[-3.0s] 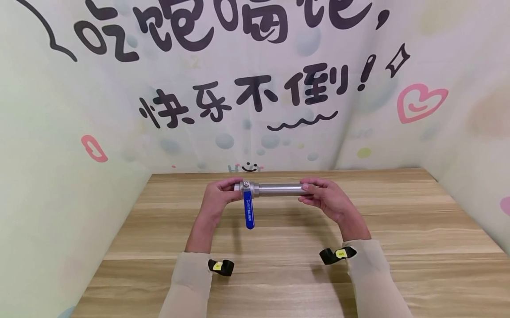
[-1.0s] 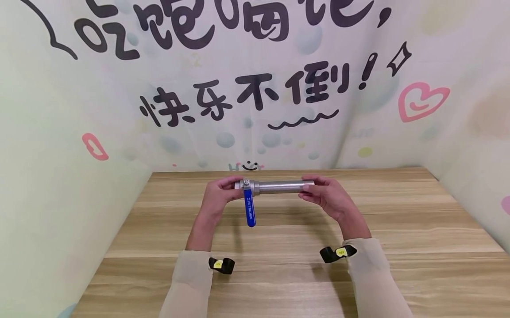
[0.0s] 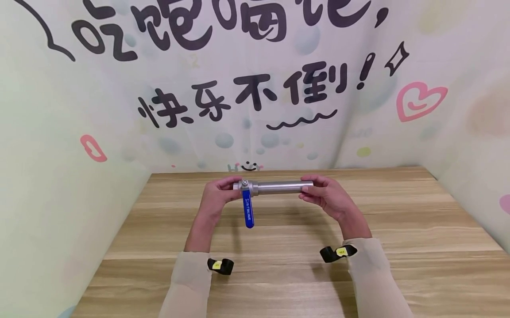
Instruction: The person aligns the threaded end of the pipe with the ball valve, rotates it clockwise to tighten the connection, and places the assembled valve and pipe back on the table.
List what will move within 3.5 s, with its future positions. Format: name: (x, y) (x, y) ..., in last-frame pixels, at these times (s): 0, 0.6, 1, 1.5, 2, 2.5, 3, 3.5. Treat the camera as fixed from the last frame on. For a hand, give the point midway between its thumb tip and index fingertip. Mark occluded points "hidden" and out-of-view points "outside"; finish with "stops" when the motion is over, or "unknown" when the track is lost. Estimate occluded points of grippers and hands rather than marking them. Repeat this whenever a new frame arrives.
silver metal pipe: (285, 186) (285, 188) (284, 187) (285, 188) (286, 189) (286, 196) (284, 207) (283, 207)
ball valve with blue handle: (246, 194) (247, 195) (246, 194) (246, 195) (248, 195) (250, 203) (250, 213) (250, 213)
left hand: (242, 186) (242, 186) (242, 186) (242, 186) (244, 188) (246, 197) (246, 207) (244, 203)
right hand: (300, 184) (300, 183) (299, 185) (300, 185) (301, 187) (299, 194) (297, 204) (299, 200)

